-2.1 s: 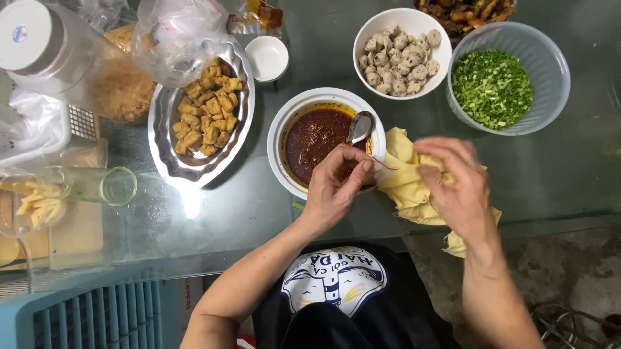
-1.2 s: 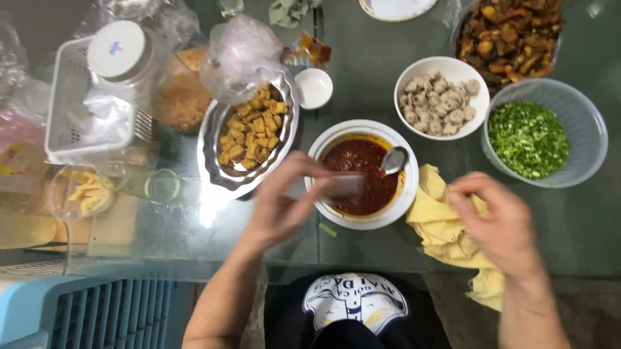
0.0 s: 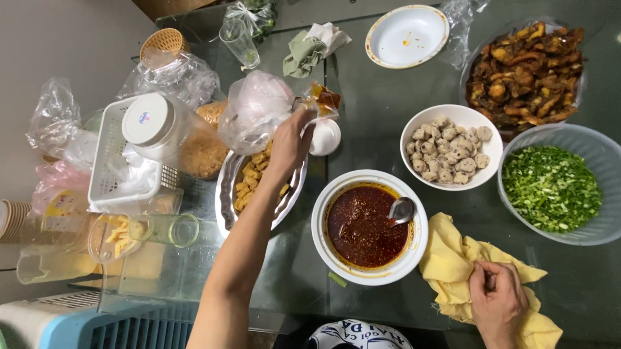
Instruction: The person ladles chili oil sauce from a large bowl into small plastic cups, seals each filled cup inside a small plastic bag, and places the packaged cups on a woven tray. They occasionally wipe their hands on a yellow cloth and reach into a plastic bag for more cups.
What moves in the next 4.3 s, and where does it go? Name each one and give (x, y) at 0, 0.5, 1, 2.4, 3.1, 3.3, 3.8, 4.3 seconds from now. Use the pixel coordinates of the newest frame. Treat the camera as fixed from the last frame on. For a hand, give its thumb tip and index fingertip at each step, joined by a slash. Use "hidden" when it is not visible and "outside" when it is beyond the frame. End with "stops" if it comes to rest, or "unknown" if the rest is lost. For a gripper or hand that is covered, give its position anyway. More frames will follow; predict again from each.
large clear plastic bag of pouches: (256, 111) (262, 104) (268, 106) (227, 129) (263, 105) (252, 105) stops
left hand: (309, 126)/(310, 113) (269, 102)/(263, 96) (256, 100)/(254, 101) (266, 240)/(267, 247) (255, 112)/(244, 101) (258, 124)/(245, 100) (276, 109)/(266, 103) (257, 100)/(248, 96)
right hand: (476, 266)/(482, 267) (477, 266)/(482, 272) (481, 268)/(485, 274) (372, 280)/(366, 261) (449, 288)/(441, 275) (451, 292)/(444, 280) (450, 288)/(444, 277) (443, 283)/(437, 272)

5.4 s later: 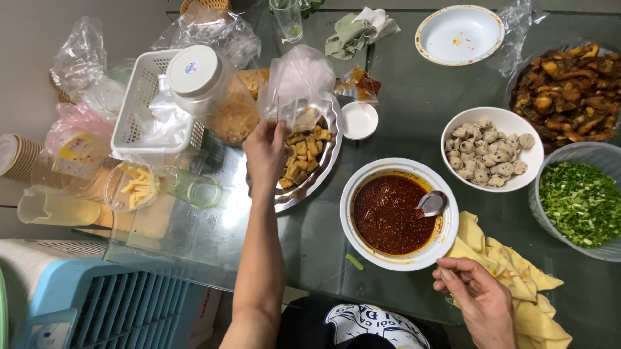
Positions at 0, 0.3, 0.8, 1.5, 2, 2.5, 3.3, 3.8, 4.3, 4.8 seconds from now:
large clear plastic bag of pouches: (300, 83) (300, 83) (300, 83) (295, 76) (288, 73) (282, 77) (286, 77) (283, 76) (284, 84) (284, 81)
small empty clear zip bag: (294, 111) (336, 188) (316, 178) hidden hidden hidden hidden hidden hidden hidden
left hand: (281, 124)/(284, 126) (300, 178)/(308, 189) (292, 163)/(300, 157) (283, 70)/(283, 69) (291, 74)/(279, 68) (297, 81)/(300, 73) (268, 68)/(267, 56) (284, 71)/(284, 71) (300, 82)/(294, 72) (278, 70)/(276, 79)
right hand: (446, 273)/(440, 261) (421, 244)/(418, 229) (411, 248)/(402, 227) (441, 272)/(435, 262) (443, 271)/(440, 259) (455, 278)/(450, 264) (453, 277)/(448, 266) (449, 280)/(445, 268) (448, 284)/(443, 272) (444, 277)/(441, 266)

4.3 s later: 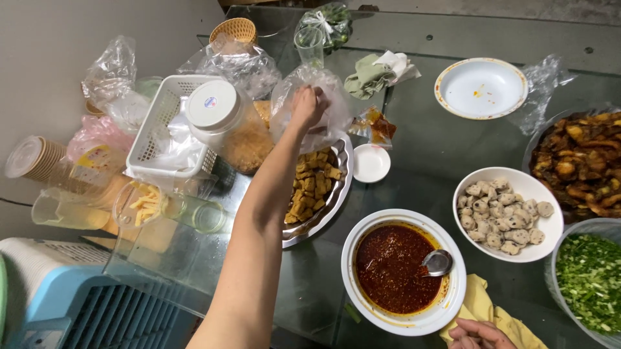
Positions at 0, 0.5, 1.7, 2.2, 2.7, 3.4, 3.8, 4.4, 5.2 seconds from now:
large clear plastic bag of pouches: (311, 108) (313, 106) (311, 110) (314, 110) (316, 115) (319, 113) (321, 109) (327, 104) (326, 106)
left hand: (328, 107)/(323, 96) (308, 94)/(305, 102) (318, 105)/(322, 100) (314, 93)/(314, 102) (319, 96)/(311, 100) (308, 103)/(308, 107) (311, 109)/(314, 107) (321, 89)/(319, 93) (330, 108)/(315, 98)

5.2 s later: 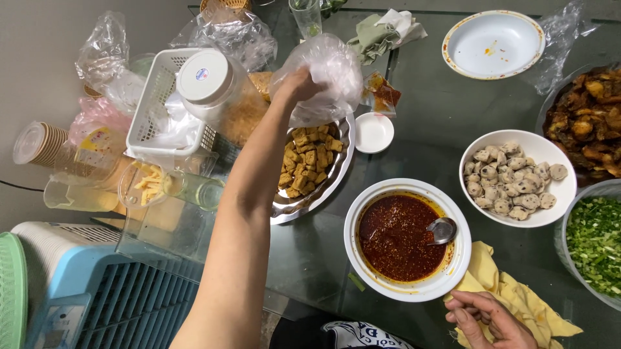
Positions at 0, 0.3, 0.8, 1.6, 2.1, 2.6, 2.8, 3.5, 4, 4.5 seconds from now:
bunch of small zip bags: hidden hidden (318, 118) (304, 166) (280, 171) stops
small empty clear zip bag: hidden hidden hidden hidden (267, 148) (250, 159) (261, 166) (394, 321) (407, 267) (389, 258)
left hand: (324, 82)/(308, 72) (313, 89)/(311, 79) (325, 136)/(328, 124) (314, 170)/(289, 163) (271, 156)/(269, 158) (259, 160)/(256, 155) (259, 167)/(263, 164) (382, 328)/(382, 318) (380, 319)/(368, 294) (367, 309)/(364, 292)
right hand: (461, 313)/(458, 293) (460, 308)/(458, 291) (465, 315)/(464, 298) (454, 327)/(454, 305) (444, 328)/(442, 309) (435, 327)/(433, 306) (434, 329)/(432, 306) (406, 319)/(411, 316) (441, 278)/(446, 273) (402, 272)/(405, 268)

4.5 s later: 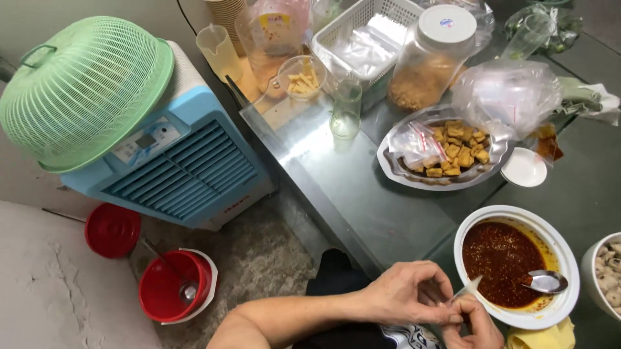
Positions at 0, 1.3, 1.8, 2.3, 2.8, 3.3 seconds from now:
small empty clear zip bag: (466, 291) (375, 263) (378, 260) (369, 260) (373, 266) (366, 266)
left hand: (451, 315)/(441, 301) (336, 235)/(330, 224) (312, 219)/(308, 200) (316, 202)/(298, 207) (321, 206)/(308, 213) (316, 206)/(306, 212)
right hand: (448, 311)/(455, 310) (390, 274)/(390, 272) (395, 268)/(395, 267) (388, 272)/(390, 271) (388, 280)/(391, 277) (382, 281)/(383, 278)

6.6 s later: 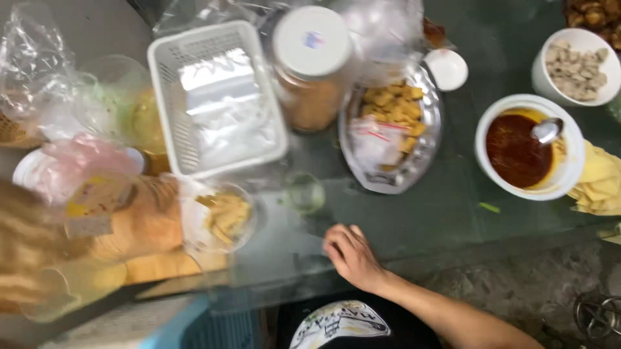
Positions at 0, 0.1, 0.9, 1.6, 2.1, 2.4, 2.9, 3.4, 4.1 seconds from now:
small empty clear zip bag: hidden hidden (489, 251) (564, 260) (570, 261) (522, 258) (487, 266) (486, 268) (470, 273)
small woven basket: hidden (108, 235) (431, 257) stops
white bowl of chili oil: (529, 147) (529, 147) (529, 147) (529, 147) (529, 147) (538, 173) (532, 184) (501, 209) (502, 196)
metal spoon: (546, 131) (546, 131) (546, 131) (546, 131) (546, 131) (546, 131) (546, 131) (546, 131) (521, 192)
right hand: (327, 245)/(329, 242) (330, 243)/(332, 240) (504, 256)/(505, 256) (551, 251)/(557, 256) (575, 248)/(569, 236) (554, 235)/(555, 226) (522, 239)/(520, 236) (514, 259)/(507, 249) (547, 193)/(553, 187)

